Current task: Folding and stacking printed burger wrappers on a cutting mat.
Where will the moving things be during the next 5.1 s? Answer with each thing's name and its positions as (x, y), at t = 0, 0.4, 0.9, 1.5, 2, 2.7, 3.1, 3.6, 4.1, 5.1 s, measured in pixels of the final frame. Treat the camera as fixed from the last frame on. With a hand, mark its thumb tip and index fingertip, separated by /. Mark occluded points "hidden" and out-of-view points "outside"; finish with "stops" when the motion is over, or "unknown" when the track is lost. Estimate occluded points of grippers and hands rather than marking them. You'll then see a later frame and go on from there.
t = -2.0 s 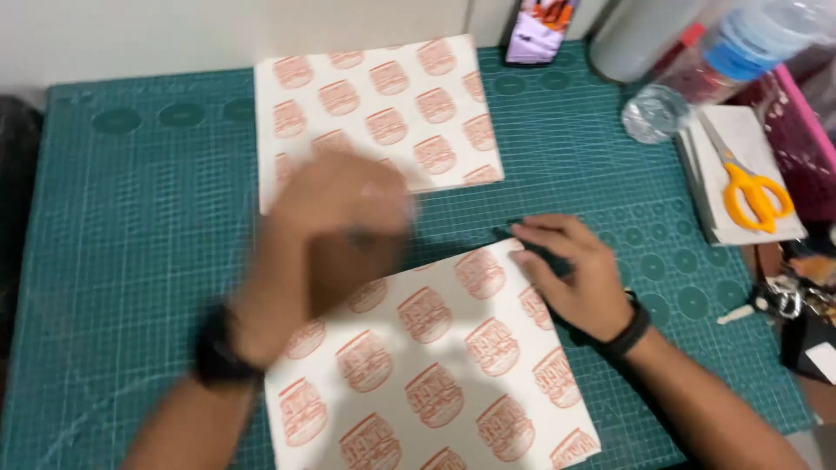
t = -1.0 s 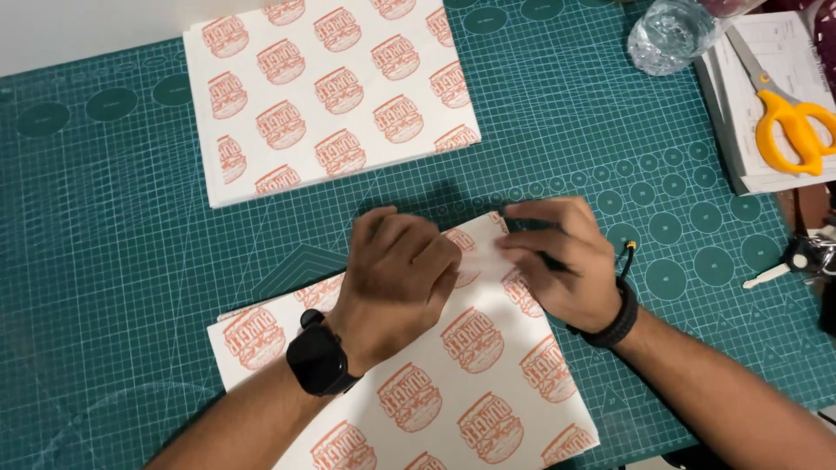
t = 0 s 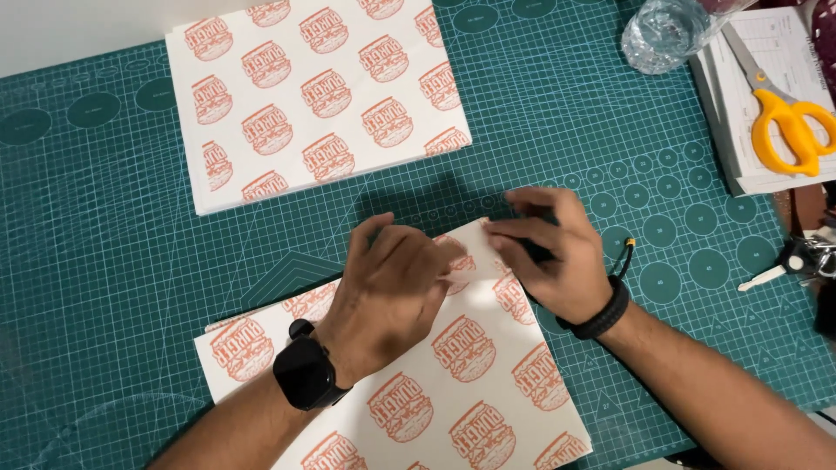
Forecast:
left hand: (444, 268)/(459, 261) (441, 262)/(456, 265) (434, 267)/(453, 275) (444, 267)/(453, 270) (443, 272)/(454, 272) (446, 267)/(450, 270) (449, 269)/(450, 271) (442, 271)/(452, 274) (441, 267)/(449, 271) (448, 270)/(450, 279)
right hand: (496, 231)/(493, 226) (496, 230)/(493, 225) (494, 232)/(493, 226) (499, 250)/(497, 244) (516, 231)/(501, 226) (489, 244)/(488, 240) (487, 238)/(490, 235) (495, 245)/(488, 242) (497, 242)/(489, 244) (507, 247)/(502, 244)

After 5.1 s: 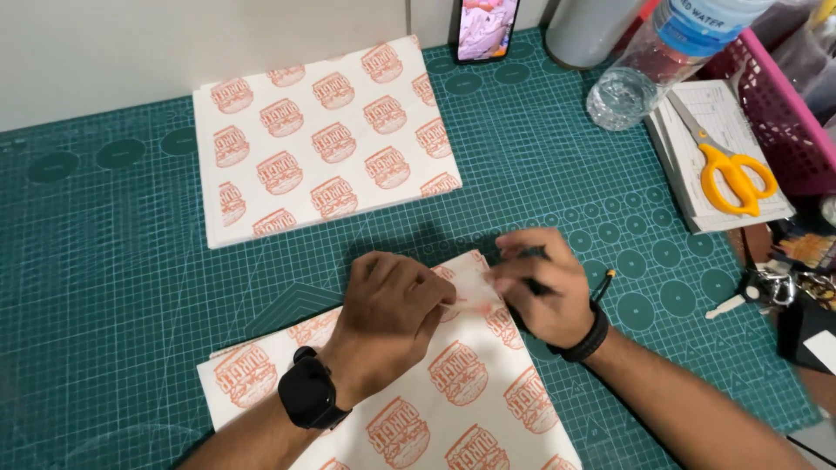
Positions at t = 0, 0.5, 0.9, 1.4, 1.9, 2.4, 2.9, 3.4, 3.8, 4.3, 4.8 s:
left hand: (443, 298)/(445, 306) (433, 302)/(447, 291) (433, 298)/(439, 301) (434, 306)/(449, 280) (434, 305)/(435, 304) (437, 305)/(442, 308) (431, 300)/(441, 304) stops
right hand: (496, 277)/(491, 275) (500, 269)/(491, 263) (503, 271)/(494, 263) (490, 267)/(486, 258) (486, 266)/(478, 257) (483, 267)/(479, 265) (485, 274)/(478, 271) stops

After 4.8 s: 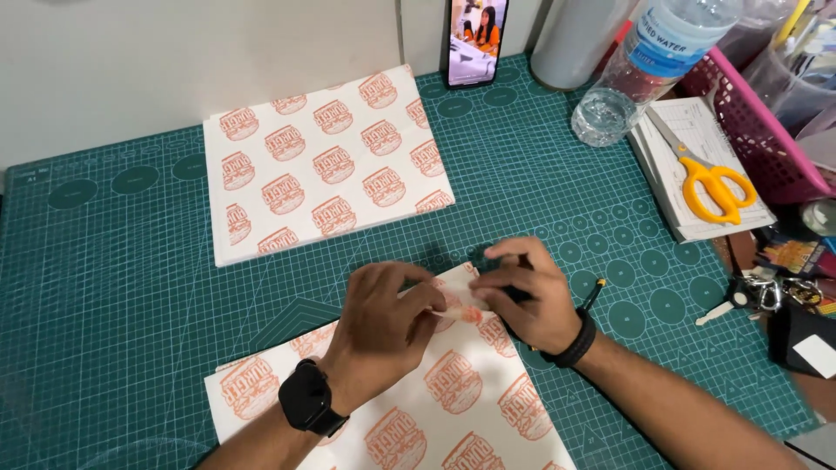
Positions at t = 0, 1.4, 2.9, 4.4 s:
left hand: (424, 310)/(436, 311) (426, 312)/(432, 310) (430, 318)/(437, 290) (433, 312)/(436, 311)

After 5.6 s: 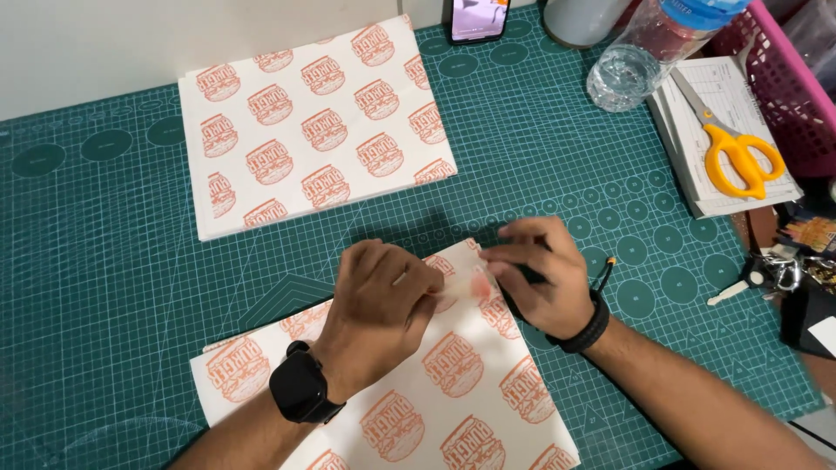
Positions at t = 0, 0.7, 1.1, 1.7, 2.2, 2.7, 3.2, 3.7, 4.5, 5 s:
right hand: (494, 261)/(487, 251) (477, 260)/(472, 257) (482, 256)/(473, 250) (477, 257)/(472, 255) (479, 256)/(475, 258) (481, 260)/(474, 257) (483, 260)/(477, 257) (483, 262)/(475, 261) (491, 250)/(483, 245) (491, 266)/(488, 265)

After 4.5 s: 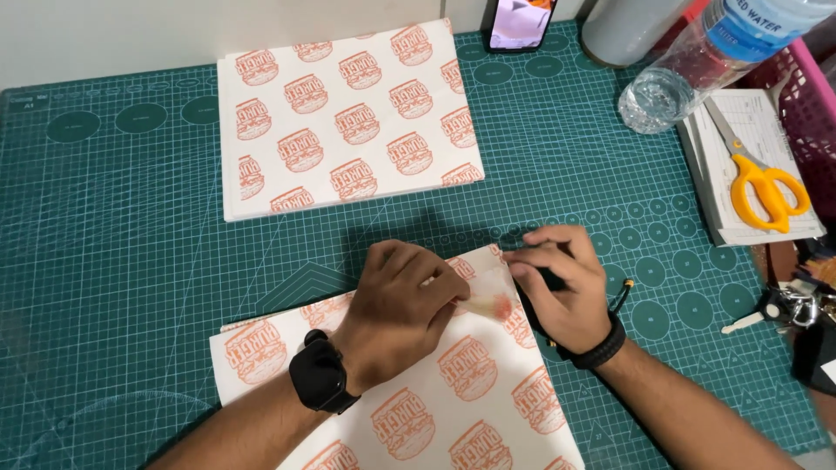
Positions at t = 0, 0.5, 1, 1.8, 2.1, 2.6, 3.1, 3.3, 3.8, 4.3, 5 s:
thin bunch of burger-print wrappers: (402, 386) (401, 387) (401, 387) (399, 392) (400, 392) (403, 401) (455, 326) (479, 298) (431, 281) (227, 319) (140, 361)
left hand: (455, 296)/(460, 293) (451, 292)/(461, 297) (451, 292)/(465, 296) (461, 295)/(471, 293) (460, 299)/(474, 298) (477, 319)/(470, 287) (58, 320)/(31, 285) (93, 408)/(120, 352) (76, 460)/(99, 403) outside outside
right hand: (517, 258)/(510, 253) (517, 274)/(513, 273) (506, 287)/(500, 287) (503, 300)/(495, 287) (500, 304)/(514, 264) (503, 306)/(485, 300) (534, 279)/(532, 283) (552, 256)/(553, 258) (533, 213)/(545, 214) (262, 244)/(279, 252) (153, 286)/(151, 284)

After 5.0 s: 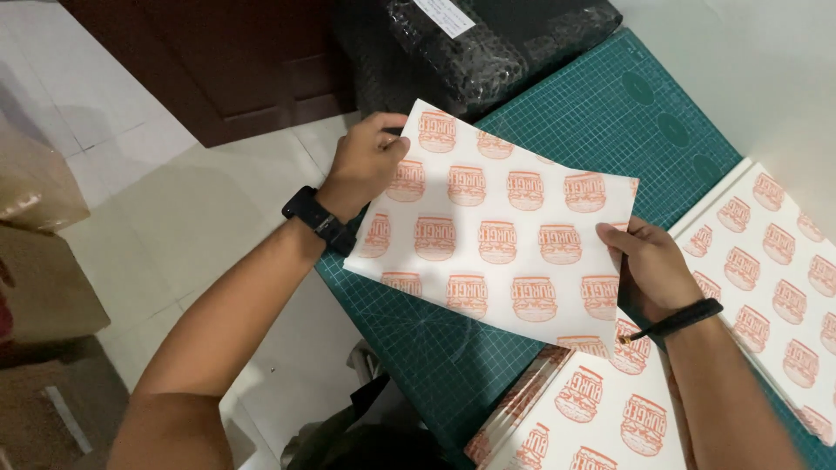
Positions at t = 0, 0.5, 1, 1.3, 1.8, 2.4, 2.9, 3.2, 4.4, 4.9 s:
thin bunch of burger-print wrappers: (496, 232) (495, 232) (492, 224) (507, 215) (481, 233) (474, 233) stops
thick stack of burger-print wrappers: (594, 418) (594, 418) (594, 418) (594, 418) (594, 418) (594, 418) (594, 418) (594, 418) outside outside
left hand: (403, 141)/(410, 124) (406, 139)/(408, 125) (400, 139)/(397, 122) (409, 133)/(386, 111) (363, 169)/(365, 152) (351, 168)/(357, 152) (341, 159)/(347, 144) (346, 131)/(354, 113) (601, 401)/(586, 340) (606, 439)/(601, 377)
right hand: (599, 229)/(588, 222) (603, 219)/(611, 236) (599, 207)/(598, 226) (607, 183)/(602, 195) (562, 166)/(592, 189) (566, 174)/(570, 176) (607, 195)/(622, 170) outside outside outside

